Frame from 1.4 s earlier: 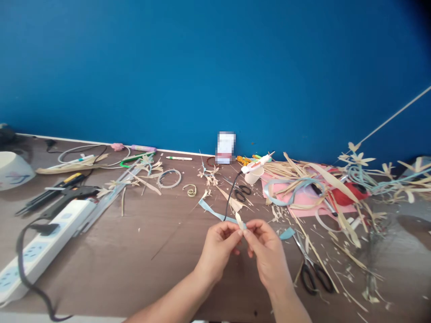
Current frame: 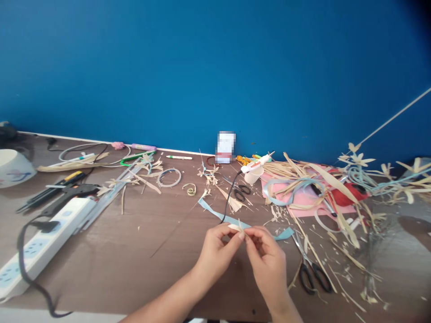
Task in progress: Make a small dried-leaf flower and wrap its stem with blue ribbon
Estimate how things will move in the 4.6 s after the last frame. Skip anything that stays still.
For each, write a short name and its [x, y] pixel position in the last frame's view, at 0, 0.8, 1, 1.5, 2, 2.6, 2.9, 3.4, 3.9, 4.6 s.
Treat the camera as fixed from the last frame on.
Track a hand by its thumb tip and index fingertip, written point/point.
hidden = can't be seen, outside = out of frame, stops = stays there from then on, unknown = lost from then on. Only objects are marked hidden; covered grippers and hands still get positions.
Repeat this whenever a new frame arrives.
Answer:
small dried-leaf flower: [239, 228] [238, 218] [237, 215] [235, 213] [236, 213] [221, 185] [238, 165] [243, 168] [248, 192] [229, 200]
white hot glue gun: [257, 163] [257, 163] [257, 163] [257, 163] [257, 163] [257, 163] [257, 163] [259, 160] [266, 161] [278, 180]
left hand: [243, 233]/[248, 238] [244, 224]/[242, 227] [243, 219]/[240, 222] [239, 220]/[238, 222] [241, 218]/[239, 223] [226, 187]/[225, 189] [241, 169]/[239, 170] [247, 173]/[245, 175] [254, 202]/[256, 202] [237, 207]/[238, 213]
right hand: [247, 238]/[243, 235] [244, 226]/[242, 226] [244, 220]/[241, 222] [241, 218]/[240, 222] [241, 220]/[240, 224] [256, 178]/[253, 179] [252, 173]/[244, 174] [252, 167]/[248, 170] [258, 168]/[255, 170] [260, 199]/[265, 192]

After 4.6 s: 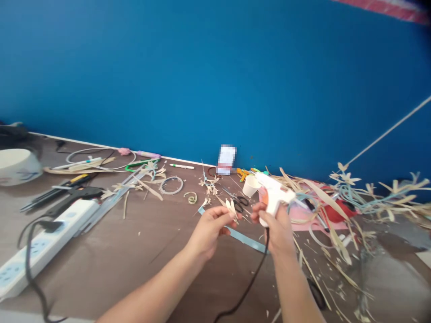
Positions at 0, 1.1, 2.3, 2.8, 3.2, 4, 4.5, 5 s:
white hot glue gun: [275, 192] [270, 242] [271, 242] [271, 241] [271, 241] [272, 242] [270, 240] [271, 239]
right hand: [259, 209]/[263, 203] [260, 254]/[260, 266] [263, 251]/[258, 249] [263, 253]/[258, 249] [264, 253]/[257, 249] [265, 253]/[257, 251] [268, 246]/[258, 252] [267, 245]/[258, 251]

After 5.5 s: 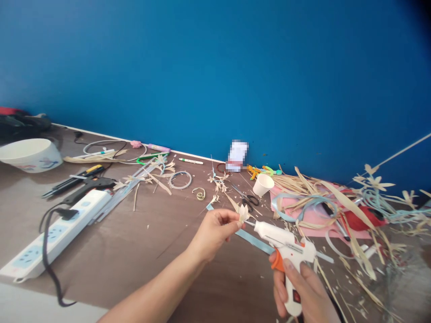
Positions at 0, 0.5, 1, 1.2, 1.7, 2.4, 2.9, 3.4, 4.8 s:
small dried-leaf flower: [243, 214] [243, 214] [245, 214] [244, 214] [244, 215] [244, 215] [239, 210] [231, 205] [225, 207]
white hot glue gun: [288, 247] [291, 246] [288, 247] [289, 246] [287, 247] [287, 248] [299, 204] [284, 176] [270, 176]
left hand: [244, 223]/[243, 225] [245, 222]/[244, 224] [247, 222]/[246, 224] [247, 222]/[245, 225] [245, 222]/[245, 225] [246, 223]/[245, 224] [241, 217]/[240, 219] [233, 212]/[232, 214] [227, 212]/[227, 213]
right hand: [284, 254]/[273, 259] [283, 255]/[272, 258] [282, 255]/[271, 257] [284, 255]/[273, 259] [282, 253]/[271, 258] [280, 253]/[270, 258] [295, 209]/[289, 214] [282, 174]/[275, 181] [273, 175]/[265, 186]

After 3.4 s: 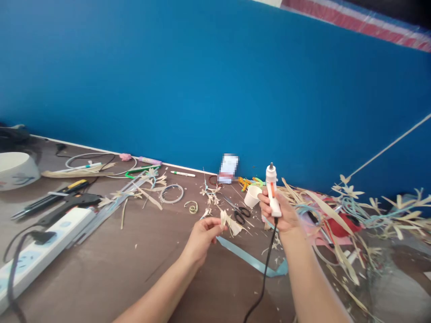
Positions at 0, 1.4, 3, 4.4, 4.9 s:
white hot glue gun: [272, 188] [259, 188] stops
right hand: [269, 187]/[264, 194] [263, 187]/[255, 198] [260, 195]/[259, 200] [258, 193]/[255, 193] [260, 192]/[254, 195]

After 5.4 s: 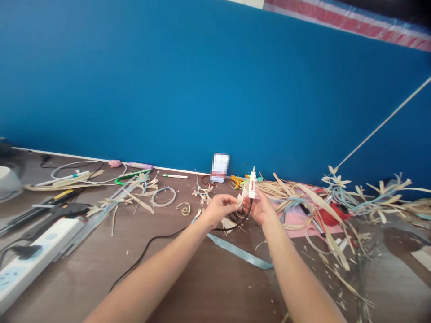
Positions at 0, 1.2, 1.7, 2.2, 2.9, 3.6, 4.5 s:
small dried-leaf flower: [240, 200] [242, 232] [248, 244] [251, 248] [249, 249] [228, 237] [227, 244]
left hand: [243, 206]/[239, 205] [247, 243]/[240, 239] [246, 251]/[241, 249] [244, 255]/[244, 257] [242, 256]/[243, 256] [234, 244]/[232, 244] [234, 253]/[235, 252]
right hand: [254, 188]/[247, 194] [244, 236]/[243, 242] [245, 247]/[246, 251] [249, 250]/[248, 256] [247, 250]/[246, 258] [239, 252]/[237, 246] [237, 259]/[231, 254]

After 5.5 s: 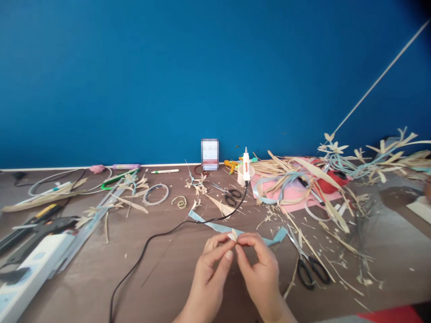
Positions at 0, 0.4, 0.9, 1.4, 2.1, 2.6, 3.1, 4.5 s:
small dried-leaf flower: [233, 236] [231, 240] [228, 237] [217, 232] [227, 231] [232, 236] [226, 234] [228, 238]
small dried-leaf petal: hidden hidden hidden [276, 212] [251, 223] [240, 239] [233, 233] [233, 234]
left hand: [231, 251]/[239, 242] [235, 246]/[234, 249] [233, 246]/[235, 245] [223, 240]/[220, 242] [233, 240]/[229, 240] [237, 247]/[234, 246] [230, 242]/[227, 242] [231, 244]/[230, 244]
right hand: [239, 247]/[237, 246] [238, 250]/[236, 251] [238, 250]/[232, 247] [276, 218]/[276, 214] [254, 224]/[256, 227] [239, 236]/[236, 235] [235, 241]/[236, 229] [234, 246]/[232, 248]

